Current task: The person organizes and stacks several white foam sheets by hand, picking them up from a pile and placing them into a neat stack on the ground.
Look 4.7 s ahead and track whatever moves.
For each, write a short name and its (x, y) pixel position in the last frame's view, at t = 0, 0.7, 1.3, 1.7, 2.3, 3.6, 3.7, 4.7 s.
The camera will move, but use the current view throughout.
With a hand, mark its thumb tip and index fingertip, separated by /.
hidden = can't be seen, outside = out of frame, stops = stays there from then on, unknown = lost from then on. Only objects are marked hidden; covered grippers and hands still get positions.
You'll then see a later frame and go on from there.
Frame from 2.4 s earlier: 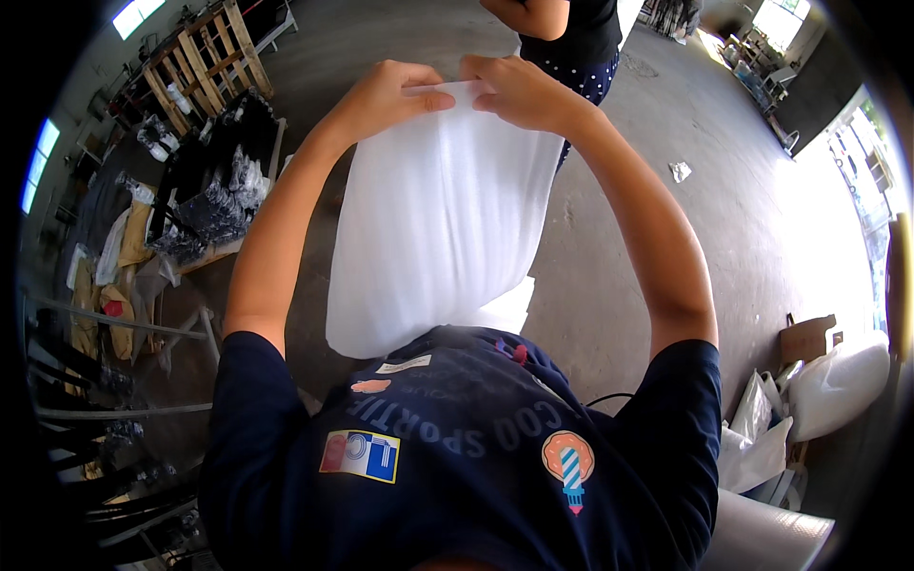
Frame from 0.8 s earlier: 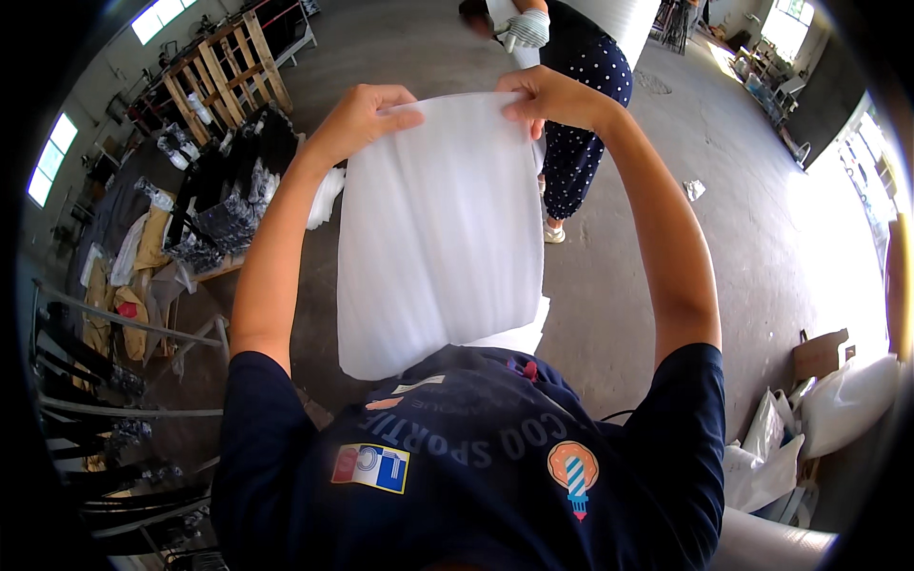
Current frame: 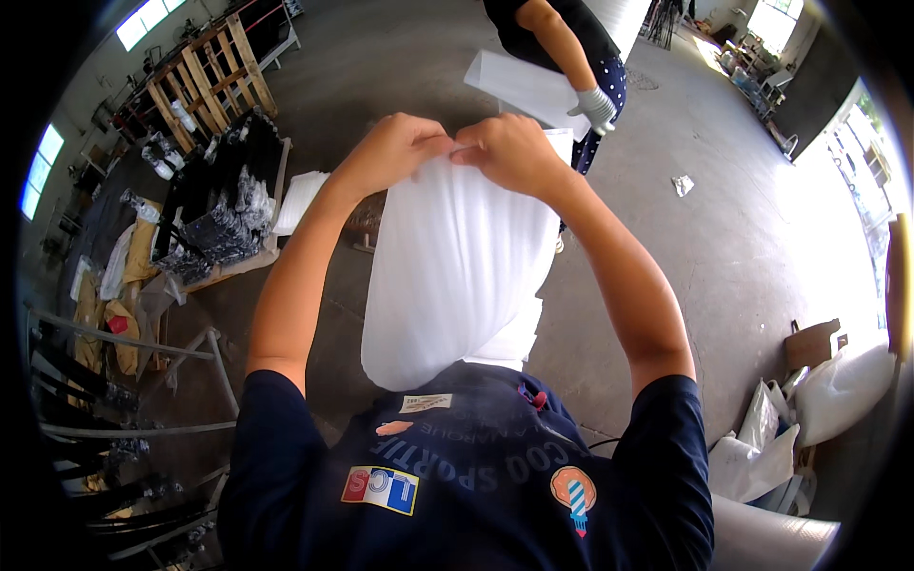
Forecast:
long white foam sheet: (421, 271) (362, 200) (344, 181) (382, 197) (385, 221) (412, 201) (413, 203) (406, 223)
bunch of white foam pieces: (511, 243) (483, 217) (517, 277) (443, 220) (476, 198) (465, 206) (466, 207) (458, 219)
left hand: (448, 142)/(441, 152) (371, 29)/(369, 43) (399, 55)/(399, 58) (423, 118)/(414, 123) (438, 134)/(437, 134) (389, 125)/(403, 102) (389, 127)/(403, 104) (392, 152)/(405, 130)
right hand: (460, 157)/(463, 150) (477, 291)/(472, 288) (518, 245)/(521, 243) (458, 149)/(461, 144) (449, 154)/(450, 149) (488, 108)/(490, 94) (490, 107)/(491, 100) (473, 146)/(481, 110)

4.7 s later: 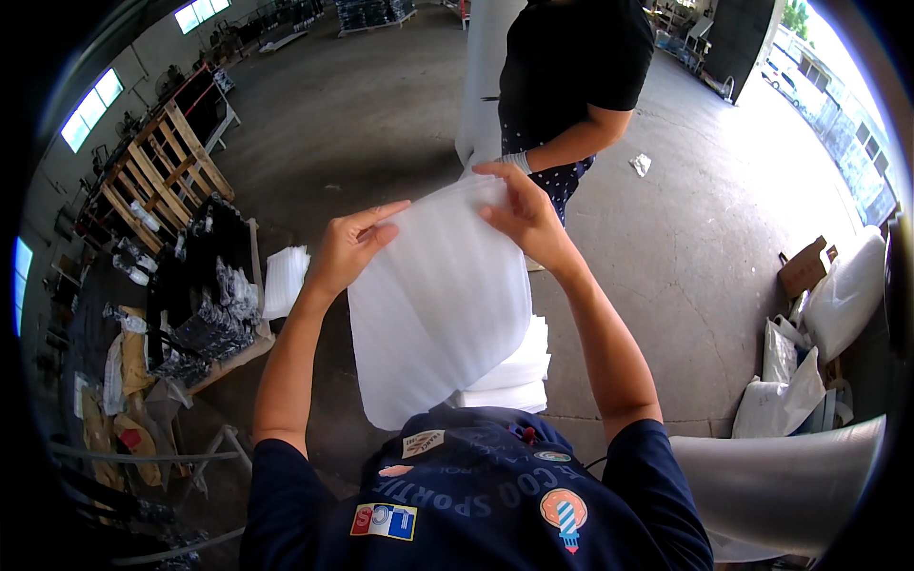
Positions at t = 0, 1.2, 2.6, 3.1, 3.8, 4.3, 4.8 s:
long white foam sheet: (433, 303) (417, 337) (346, 268) (400, 319) (401, 311) (382, 319) (382, 329)
bunch of white foam pieces: (483, 285) (481, 320) (537, 357) (481, 328) (494, 275) (475, 271) (481, 284)
left hand: (397, 233)/(402, 206) (425, 248)/(420, 235) (256, 129)/(258, 131) (449, 184)/(445, 181) (422, 212)/(419, 210) (410, 222)/(410, 217) (407, 230)/(408, 226)
right hand: (481, 211)/(478, 173) (455, 235)/(450, 204) (577, 396)/(573, 396) (471, 259)/(469, 250) (479, 224)/(476, 220) (438, 240)/(436, 235) (428, 255)/(419, 247)

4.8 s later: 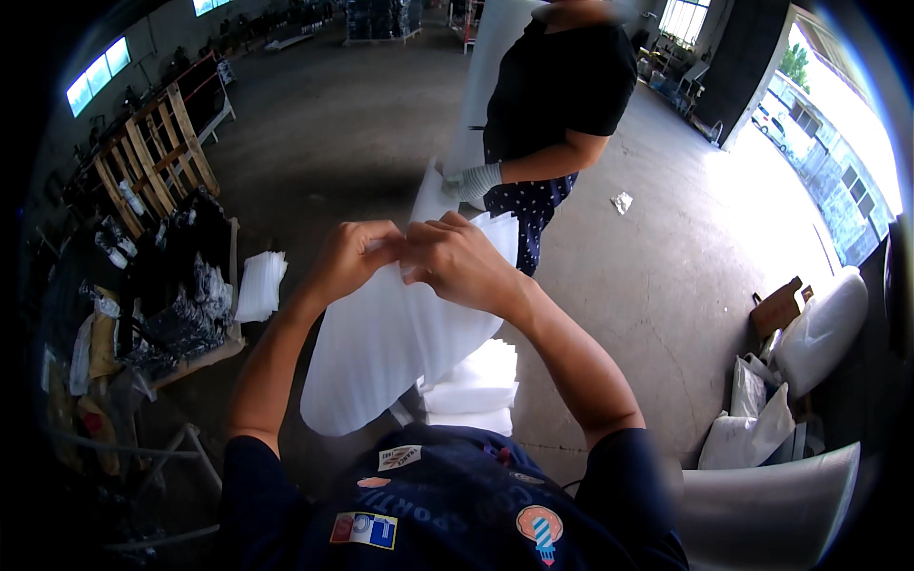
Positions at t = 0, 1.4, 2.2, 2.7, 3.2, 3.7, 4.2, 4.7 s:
long white foam sheet: (364, 343) (318, 295) (387, 371) (404, 342) (381, 362) (382, 367) (389, 370) (378, 377)
bunch of white foam pieces: (464, 307) (450, 315) (444, 350) (475, 349) (466, 301) (463, 308) (466, 332) (454, 343)
left hand: (397, 248)/(398, 245) (275, 146)/(277, 153) (444, 264)/(440, 261) (409, 278)/(403, 279) (407, 275)/(410, 271) (409, 284)/(406, 283) stops
right hand: (416, 274)/(408, 266) (491, 378)/(485, 379) (437, 301)/(435, 287) (465, 305)/(469, 298) (417, 308)/(417, 301) (426, 302)/(430, 300) (423, 300)/(427, 297) (418, 290)/(423, 287)

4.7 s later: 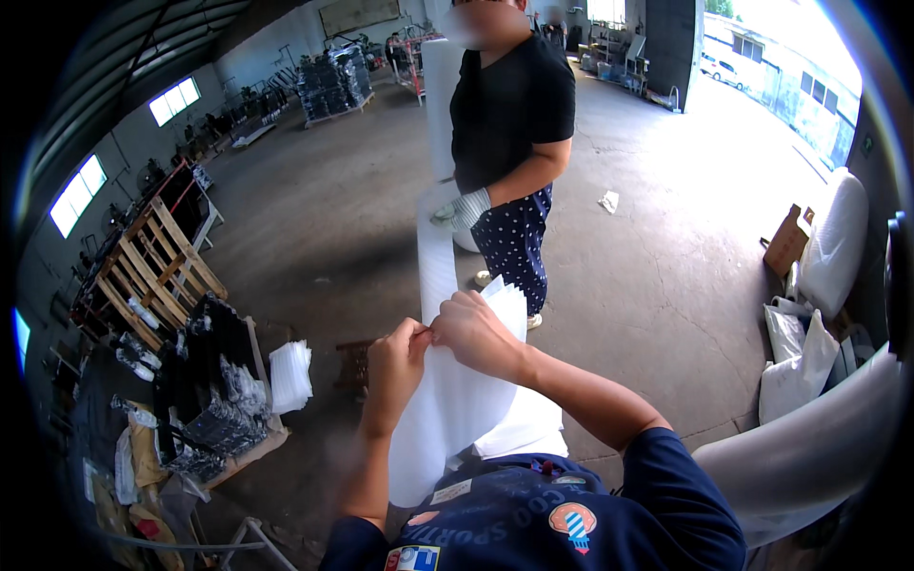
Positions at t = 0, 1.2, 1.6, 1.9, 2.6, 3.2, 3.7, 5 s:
long white foam sheet: (421, 425) (369, 374) (410, 386) (411, 392) (406, 412) (410, 409) (378, 382) (398, 374)
bunch of white foam pieces: (483, 378) (502, 377) (475, 373) (468, 361) (459, 348) (465, 355) (457, 338) (472, 325)
left hand: (429, 331)/(424, 333) (371, 272)/(368, 274) (397, 319)/(393, 319) (405, 320)/(401, 318) (407, 325)/(407, 327) (404, 324)/(397, 327) (326, 269)/(331, 274) (388, 306)/(382, 303)
right hand: (438, 340)/(441, 336) (482, 349)/(480, 344) (467, 326)/(463, 318) (455, 331)/(455, 327) (426, 342)/(413, 338) (419, 330)/(418, 325) (475, 388)/(466, 385) (447, 321)/(444, 317)

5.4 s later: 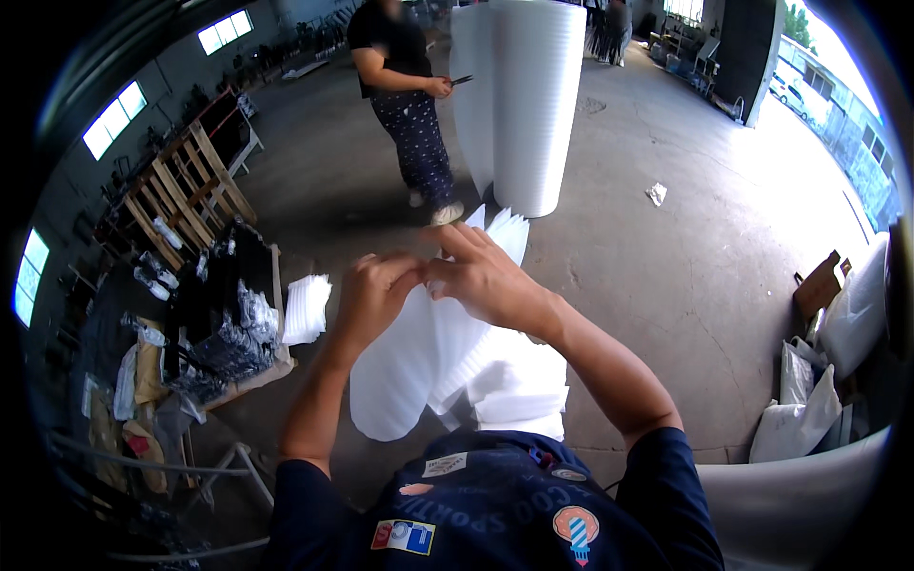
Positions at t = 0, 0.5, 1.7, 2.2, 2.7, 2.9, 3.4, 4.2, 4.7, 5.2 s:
long white foam sheet: (396, 364) (392, 379) (360, 339) (322, 277) (389, 329) (408, 309) (386, 376) (374, 382) (380, 359) (386, 345)
bunch of white foam pieces: (471, 314) (468, 315) (492, 265) (523, 383) (465, 349) (500, 318) (501, 298) (498, 330) (504, 324) (513, 287)
left hand: (421, 271)/(417, 270) (421, 280)/(419, 280) (436, 230)/(431, 243) (283, 117)/(277, 125) (475, 225)/(468, 222) (441, 246)/(435, 243) (443, 265)/(452, 262) (468, 256)/(471, 243) (460, 271)/(453, 268) (458, 265)/(450, 265)
right hand: (436, 290)/(432, 279) (438, 292)/(435, 283) (467, 251)/(465, 243) (558, 384)/(556, 386) (494, 267)/(491, 252) (512, 270)/(509, 256) (454, 323)/(454, 319) (468, 280)/(459, 222) (473, 284)/(477, 279) (492, 267)/(495, 264)

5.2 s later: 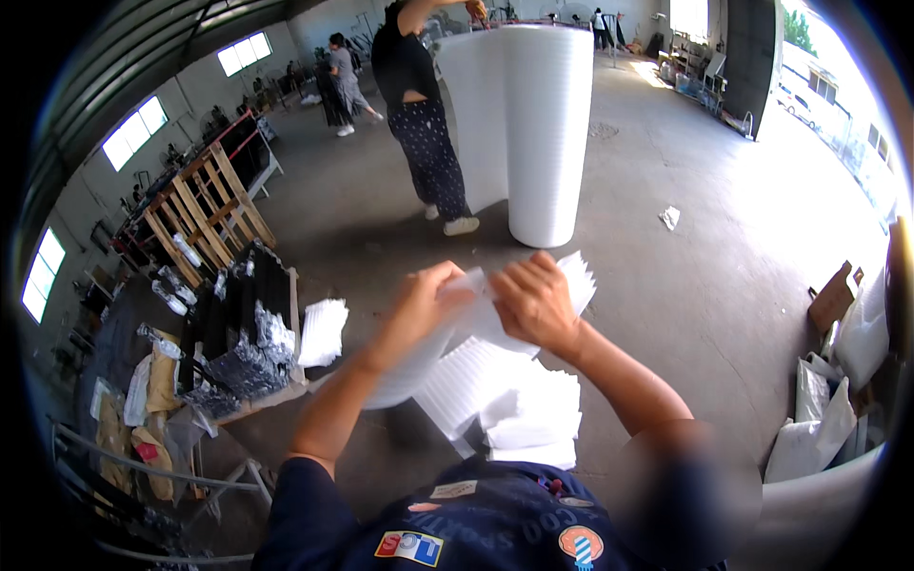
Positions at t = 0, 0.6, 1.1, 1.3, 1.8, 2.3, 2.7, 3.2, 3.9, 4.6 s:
long white foam sheet: (400, 364) (354, 277) (384, 323) (400, 334) (414, 314) (403, 348) (396, 349) (386, 332) (372, 287) (414, 259)
bunch of white foam pieces: (521, 311) (534, 354) (507, 364) (470, 357) (508, 332) (493, 327) (483, 329) (480, 319) (515, 330) (485, 374)
left hand: (470, 290)/(463, 291) (315, 144)/(312, 162) (450, 243)/(437, 244) (455, 270)/(447, 266) (418, 275)/(417, 279) (443, 277)/(445, 273) (441, 268)/(443, 267) (449, 248)/(444, 257) (352, 187)/(346, 195) (409, 233)/(409, 228)
right hand: (502, 293)/(504, 290) (546, 433)/(539, 430) (505, 332)/(499, 314) (487, 303)/(483, 282) (515, 296)/(515, 280) (470, 313)/(459, 298) (469, 296)/(461, 278) (476, 270)/(465, 270) (547, 407)/(537, 397) (567, 320)/(569, 311)

